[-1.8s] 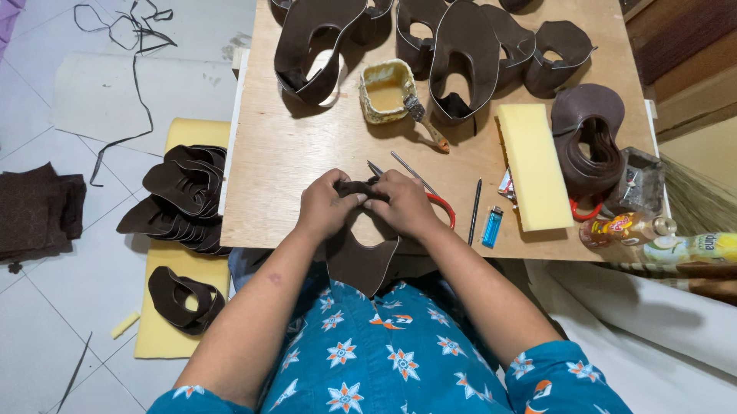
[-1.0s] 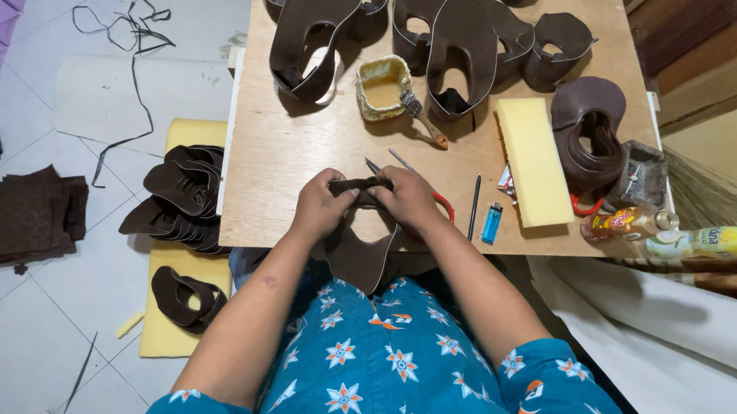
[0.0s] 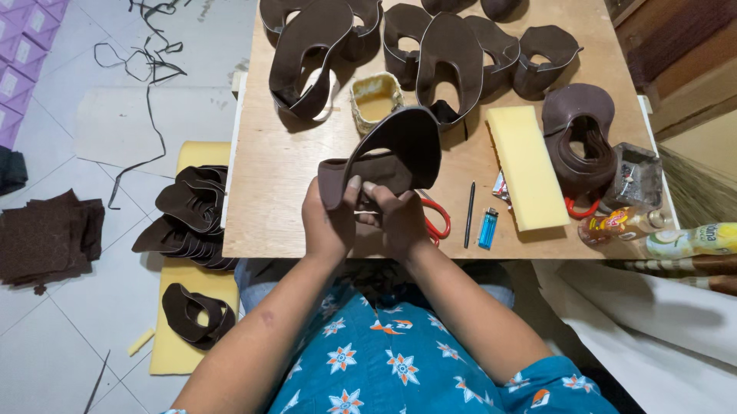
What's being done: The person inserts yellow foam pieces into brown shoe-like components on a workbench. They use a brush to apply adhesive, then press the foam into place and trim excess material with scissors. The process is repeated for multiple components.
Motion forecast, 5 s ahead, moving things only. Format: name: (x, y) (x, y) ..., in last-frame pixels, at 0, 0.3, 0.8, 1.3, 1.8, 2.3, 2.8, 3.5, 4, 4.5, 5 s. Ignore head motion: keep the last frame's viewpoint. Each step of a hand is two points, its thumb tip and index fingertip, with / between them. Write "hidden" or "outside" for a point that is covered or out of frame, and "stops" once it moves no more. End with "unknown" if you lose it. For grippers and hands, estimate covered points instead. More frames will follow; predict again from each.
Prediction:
brown leather shoe upper: (386, 155) (391, 157) (362, 166) (371, 173) (372, 171) (370, 181) (342, 181) (321, 198) (309, 203) (302, 211) (302, 214)
left hand: (355, 181)/(353, 180) (349, 187)/(340, 181) (356, 197)/(351, 185) (340, 191)/(344, 202) (337, 185)/(345, 200) (348, 189)/(347, 186) (336, 192)/(330, 181) (392, 242)/(408, 226) (372, 195)/(363, 203) (362, 191)/(367, 199) (354, 184)/(360, 190)
right hand: (375, 180)/(366, 180) (375, 182)/(371, 178) (373, 189)/(368, 181) (379, 186)/(379, 172) (372, 187)/(367, 176) (360, 194)/(350, 187) (358, 200)/(347, 189) (375, 174)/(383, 188) (370, 177)/(361, 186) (352, 197)/(359, 185) (401, 175)/(400, 159)

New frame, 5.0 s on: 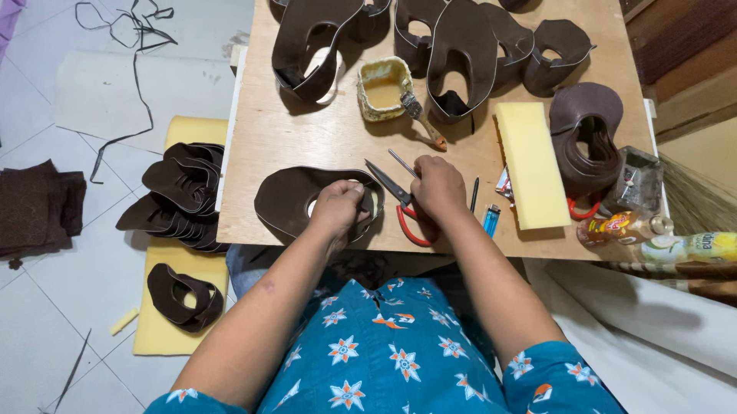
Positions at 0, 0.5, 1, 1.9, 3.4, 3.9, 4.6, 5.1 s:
brown leather shoe upper: (311, 202) (310, 204) (310, 208) (310, 201) (333, 111) (361, 124) (318, 118) (299, 125)
thin metal rod: (403, 163) (418, 160) (402, 181) (408, 179) stops
small yellow foam strip: (374, 205) (374, 205) (374, 205) (370, 206) hidden (364, 200) (334, 186) (328, 189)
left hand: (365, 178)/(369, 184) (365, 180)/(371, 186) (362, 184)/(369, 191) (348, 197)/(349, 197) (372, 188)/(337, 167) (359, 205)/(343, 170) (319, 180)/(297, 160) (318, 197)/(292, 180)
right hand: (412, 173)/(412, 157) (407, 155)/(416, 149) (391, 181)/(393, 178) (373, 195)/(389, 171) (358, 165)/(355, 159) (362, 180)/(359, 168) (368, 146)/(377, 133) (447, 72)/(426, 82)

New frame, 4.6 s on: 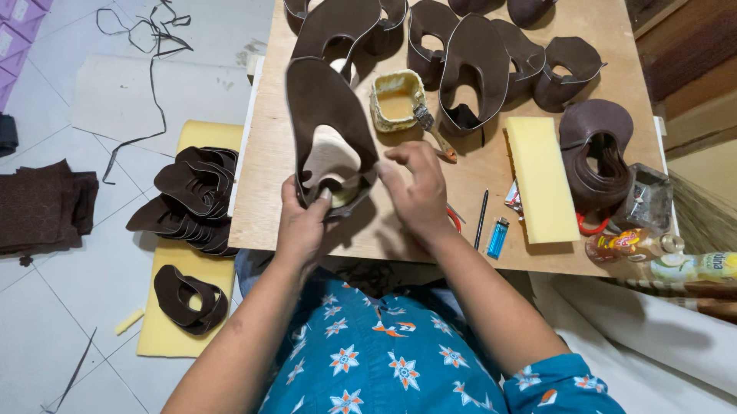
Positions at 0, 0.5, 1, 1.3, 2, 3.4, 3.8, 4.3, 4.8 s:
brown leather shoe upper: (330, 132) (313, 139) (309, 149) (308, 158) (317, 153) (331, 142) (314, 148) (319, 148) (336, 154)
glue brush with orange handle: (435, 135) (439, 125) (457, 141) (458, 116) (435, 105) (361, 198) (347, 204) (345, 210) (365, 203)
small yellow foam strip: (343, 197) (338, 200) (333, 202) (330, 204) (339, 195) hidden (331, 200) hidden hidden
left hand: (329, 191)/(309, 171) (328, 207)/(304, 190) (324, 204)/(295, 194) (335, 203)/(297, 195) (340, 198)/(302, 195) (334, 193)/(314, 185) (317, 183)/(305, 181) (322, 201)/(313, 182) (325, 199)/(311, 185)
right hand: (378, 161)/(387, 149) (455, 91)/(435, 100) (473, 113)/(439, 111) (448, 98)/(445, 96) (426, 103)/(435, 98) (347, 198)/(348, 187) (335, 205)/(332, 194) (329, 210)/(328, 204) (358, 206)/(361, 198)

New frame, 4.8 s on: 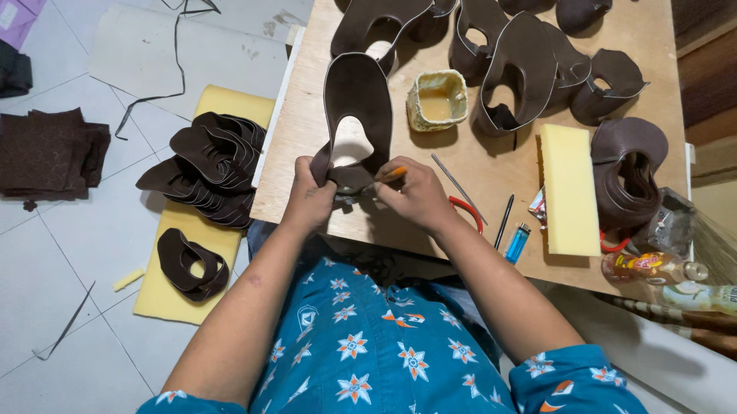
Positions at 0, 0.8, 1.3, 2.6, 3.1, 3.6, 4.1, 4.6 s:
brown leather shoe upper: (355, 124) (355, 148) (354, 157) (342, 212) (343, 210) (345, 209) (343, 210) (339, 213)
glue brush with orange handle: (382, 181) (485, 151) (477, 162) (467, 169) stops
small yellow foam strip: hidden (385, 184) (390, 190) (394, 206) (394, 207) (396, 208) (395, 209) (388, 211)
left hand: (336, 173)/(322, 156) (363, 178)/(359, 183) (376, 185)/(374, 164) (387, 185)/(386, 192) (397, 185)/(383, 186) (403, 191)/(380, 184) (396, 192)/(381, 185) (391, 195)/(378, 198)
right hand: (373, 184)/(377, 176) (485, 127)/(477, 141) (470, 146)/(460, 163) (392, 192)/(393, 183) (404, 189)/(411, 174) (405, 188)/(408, 178) (393, 190)/(403, 175) (391, 183)/(400, 171)

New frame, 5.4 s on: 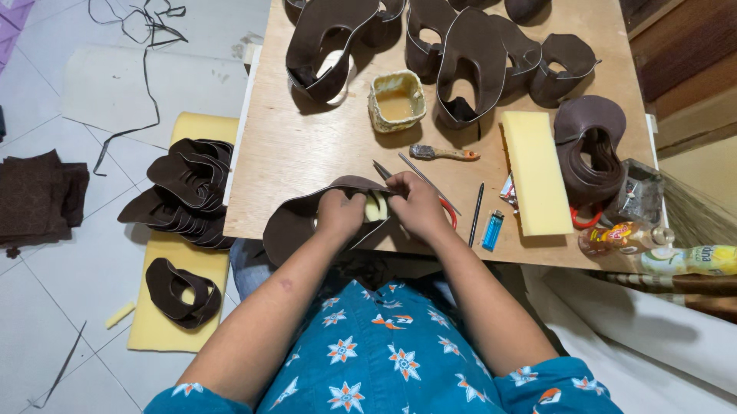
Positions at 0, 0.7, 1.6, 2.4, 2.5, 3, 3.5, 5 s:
brown leather shoe upper: (317, 219) (351, 226) (365, 242) stops
small yellow foam strip: (381, 206) (369, 188) (363, 192) (382, 194) (395, 187) (365, 201) (367, 211) (370, 215)
small yellow foam strip: (371, 208) hidden hidden (357, 207) (351, 207) (356, 204) (354, 206) (349, 206)
left hand: (368, 191)/(356, 208) (377, 205)/(367, 198) (358, 196)/(351, 185) (368, 212)/(370, 209) (361, 207)/(358, 204) (359, 210)/(366, 208) (362, 210)/(366, 203) (355, 210)/(362, 204)
right hand: (387, 193)/(384, 176) (371, 185)/(376, 181) (372, 203)/(374, 193) (390, 195)/(391, 190) (398, 192)/(402, 187) (375, 223)/(373, 210) (377, 219)/(374, 213) (382, 219)/(384, 207)

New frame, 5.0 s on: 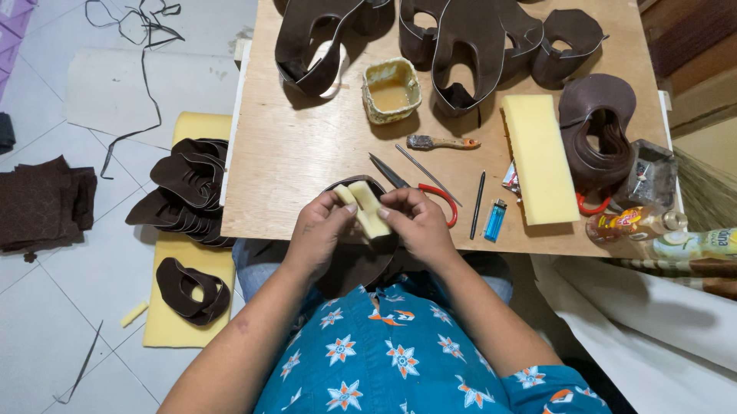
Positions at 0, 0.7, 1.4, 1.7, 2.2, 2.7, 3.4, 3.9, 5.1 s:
brown leather shoe upper: (357, 244) (357, 244) (357, 244) (357, 244) (357, 244) (357, 244) (357, 244) (359, 233) (348, 231)
small yellow foam strip: (371, 208) (367, 209) (367, 213) (362, 204) (356, 201) (365, 202) (364, 214) (393, 177) (396, 184)
small yellow foam strip: (348, 200) (357, 206) (361, 213) (358, 209) (361, 209) (365, 208) hidden hidden hidden
left hand: (354, 204)/(361, 197) (349, 198)/(361, 202) (367, 209)/(370, 202) (356, 209)/(356, 187) (346, 202)/(341, 181) (358, 215)/(356, 199) (360, 218)/(364, 196) (351, 172)/(348, 168) (366, 200)/(360, 211)
right hand: (383, 212)/(385, 200) (381, 210)/(383, 200) (382, 214)/(378, 205) (377, 222)/(379, 205) (376, 225)/(387, 196) (385, 215)/(392, 201) (382, 222)/(381, 202) (389, 171)/(388, 162) (394, 178)/(395, 177)

